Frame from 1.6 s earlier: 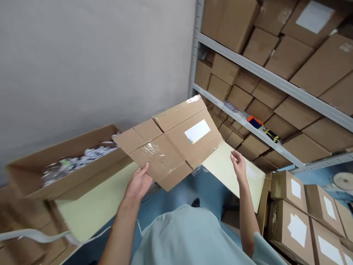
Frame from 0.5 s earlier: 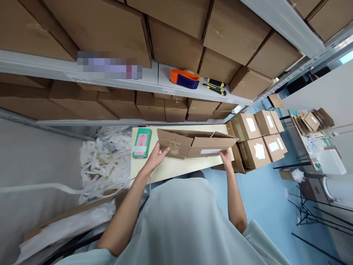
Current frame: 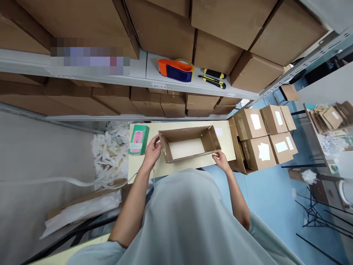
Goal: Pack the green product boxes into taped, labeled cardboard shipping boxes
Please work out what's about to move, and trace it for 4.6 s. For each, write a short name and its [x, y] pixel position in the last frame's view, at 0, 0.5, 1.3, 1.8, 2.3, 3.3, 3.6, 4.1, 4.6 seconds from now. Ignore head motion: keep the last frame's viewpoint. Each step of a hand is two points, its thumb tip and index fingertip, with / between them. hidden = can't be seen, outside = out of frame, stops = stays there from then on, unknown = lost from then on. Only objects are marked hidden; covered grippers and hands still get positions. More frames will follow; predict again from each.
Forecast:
left hand: [165, 141]/[164, 136] [167, 151]/[160, 148] [176, 149]/[177, 142] [185, 145]/[173, 128] [179, 140]/[175, 139] [176, 144]/[175, 145] [175, 142]/[175, 143] [168, 112]/[171, 113] [157, 96]/[164, 95]
right hand: [213, 153]/[212, 152] [214, 142]/[212, 139] [204, 138]/[204, 135] [213, 133]/[213, 131] [206, 139]/[208, 140] [202, 140]/[203, 140] [202, 137]/[202, 138] [191, 96]/[189, 91] [178, 78]/[177, 68]

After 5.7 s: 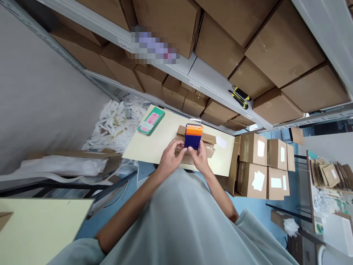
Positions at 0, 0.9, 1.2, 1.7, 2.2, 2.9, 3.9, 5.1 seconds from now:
orange and blue tape dispenser: [193, 137] [191, 147] [194, 146] [206, 155] [203, 140] [198, 142] [199, 143] [215, 151]
left hand: [185, 148]/[185, 145] [181, 140]/[182, 136] [183, 143]/[183, 145] [171, 142]/[169, 145] [175, 134]/[172, 139] [173, 135]/[170, 138] [179, 138]/[177, 139] [177, 139]/[177, 139]
right hand: [189, 147]/[191, 141] [186, 159]/[190, 152] [191, 158]/[194, 154] [204, 163]/[211, 160] [202, 146]/[208, 146] [197, 145]/[205, 149] [196, 149]/[201, 149] [218, 156]/[219, 155]

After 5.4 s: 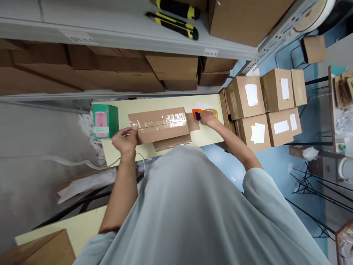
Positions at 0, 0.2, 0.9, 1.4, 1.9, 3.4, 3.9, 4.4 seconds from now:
small cardboard shipping box with white label: [162, 127] [162, 128] [150, 131] [150, 131] [160, 127] [154, 123] [155, 121] [149, 122]
orange and blue tape dispenser: [203, 115] [195, 99] outside outside stops
left hand: [135, 126]/[131, 127] [137, 125]/[120, 117] [84, 37]/[76, 0] [107, 120]/[106, 112] [152, 127]/[139, 127] [123, 124]/[125, 116] [127, 137]/[124, 133] [133, 126]/[136, 118]
right hand: [201, 120]/[204, 120] [196, 106]/[200, 105] [79, 10]/outside [136, 64]/[139, 42] [174, 124]/[185, 122] [182, 115]/[181, 119] [190, 123]/[187, 128] [173, 121]/[175, 118]

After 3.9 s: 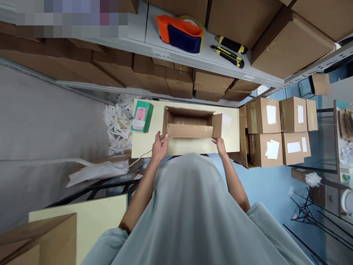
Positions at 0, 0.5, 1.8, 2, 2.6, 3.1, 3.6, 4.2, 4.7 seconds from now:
small cardboard shipping box with white label: [191, 124] [191, 123] [189, 125] [191, 133] [131, 211] outside outside outside outside
left hand: [166, 133]/[160, 129] [177, 125]/[178, 118] [175, 144]/[176, 139] [180, 153]/[181, 147] [145, 227]/[144, 221] outside outside outside outside
right hand: [219, 130]/[212, 133] [208, 126]/[207, 124] [208, 112]/[205, 111] [205, 117]/[204, 114] [144, 173]/[141, 160] outside outside outside outside

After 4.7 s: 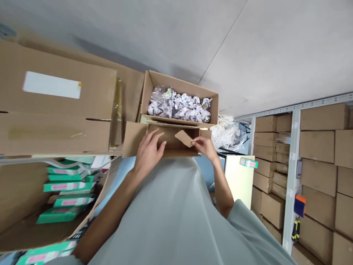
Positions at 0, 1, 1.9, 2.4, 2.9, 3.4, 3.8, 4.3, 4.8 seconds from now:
small cardboard scrap: [185, 138] [182, 145] [182, 145] [182, 145] [182, 145] [182, 145] [182, 145] hidden hidden
large crumpled paper ball: hidden [199, 107] [175, 136] stops
small crumpled paper ball: hidden hidden [186, 109] [201, 113] [186, 139] [189, 133] stops
crumpled white paper ball: hidden hidden hidden hidden hidden [206, 110] [212, 112] [162, 143] [162, 143]
left hand: [164, 141]/[165, 133] [165, 151]/[168, 145] [165, 151]/[168, 144] [164, 152]/[167, 146] [165, 151]/[167, 145] [164, 152]/[166, 146] [161, 151]/[163, 143] [152, 151]/[149, 141] [156, 150]/[154, 142]
right hand: [190, 141]/[192, 143] [198, 106]/[195, 107] [183, 114]/[185, 109] [195, 115]/[192, 114] [195, 133]/[193, 133] [204, 116]/[205, 112] [211, 113]/[208, 112] [184, 145]/[181, 142] [185, 146]/[184, 144]

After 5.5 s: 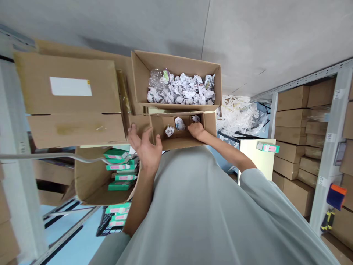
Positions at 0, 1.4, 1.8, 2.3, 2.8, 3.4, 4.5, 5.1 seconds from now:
small cardboard shipping box with white label: [175, 130] [196, 145] [234, 163] [267, 185] [273, 183] stops
green product box with pink picture: [268, 147] [268, 147] [268, 147] [268, 147] [268, 147] [267, 147] [264, 176] [267, 177]
large crumpled paper ball: [179, 123] [197, 137] [225, 152] [252, 170] stops
small crumpled paper ball: [195, 119] [213, 138] [236, 161] [258, 183] [261, 183] [261, 183] hidden hidden
crumpled white paper ball: [169, 131] [185, 140] [216, 149] [250, 165] [253, 164] [253, 164] hidden hidden
left hand: [158, 138]/[153, 128] [169, 144]/[171, 135] [220, 154]/[223, 144] [263, 174]/[266, 168] [274, 162]/[272, 161] [263, 153]/[264, 146] [259, 171]/[263, 172] [263, 172]/[267, 173]
right hand: [188, 135]/[189, 132] [223, 158]/[222, 157] [244, 185]/[242, 184] [266, 203]/[263, 203] [275, 205]/[271, 204] [283, 214]/[273, 211] [268, 188]/[268, 181] [268, 189]/[268, 186]

